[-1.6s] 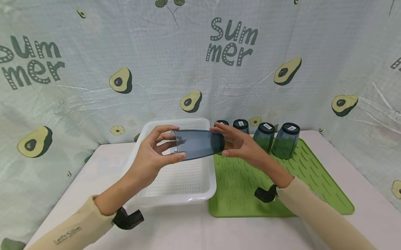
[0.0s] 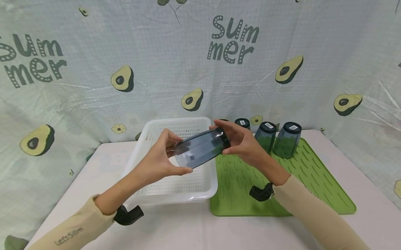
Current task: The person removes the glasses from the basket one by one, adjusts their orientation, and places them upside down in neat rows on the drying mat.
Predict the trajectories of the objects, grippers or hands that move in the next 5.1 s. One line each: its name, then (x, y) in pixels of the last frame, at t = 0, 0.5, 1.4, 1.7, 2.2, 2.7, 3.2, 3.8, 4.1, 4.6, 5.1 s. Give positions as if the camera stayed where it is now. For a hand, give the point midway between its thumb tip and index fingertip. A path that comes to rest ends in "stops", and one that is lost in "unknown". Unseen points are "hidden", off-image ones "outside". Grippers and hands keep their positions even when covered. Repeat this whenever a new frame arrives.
translucent dark blue glass: (201, 148) (200, 143) (206, 142) (219, 138) (231, 139) (234, 142) (231, 143) (229, 146) (228, 147) (226, 150) (226, 150)
left hand: (184, 156) (183, 152) (189, 146) (182, 144) (174, 148) (169, 153) (164, 153) (161, 157) (164, 158) (164, 161) (155, 165)
right hand: (216, 137) (215, 126) (205, 134) (216, 132) (227, 132) (229, 133) (225, 134) (222, 135) (222, 136) (219, 140) (218, 140)

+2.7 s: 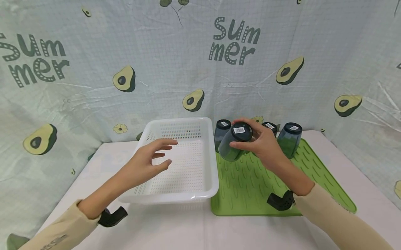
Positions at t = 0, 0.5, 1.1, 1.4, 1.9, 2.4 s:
translucent dark blue glass: (235, 142) (232, 143) (230, 146) (229, 148) (228, 150) (227, 151)
left hand: (171, 153) (166, 152) (163, 156) (166, 157) (166, 161) (157, 164)
right hand: (230, 133) (227, 134) (224, 135) (223, 137) (220, 140) (219, 140)

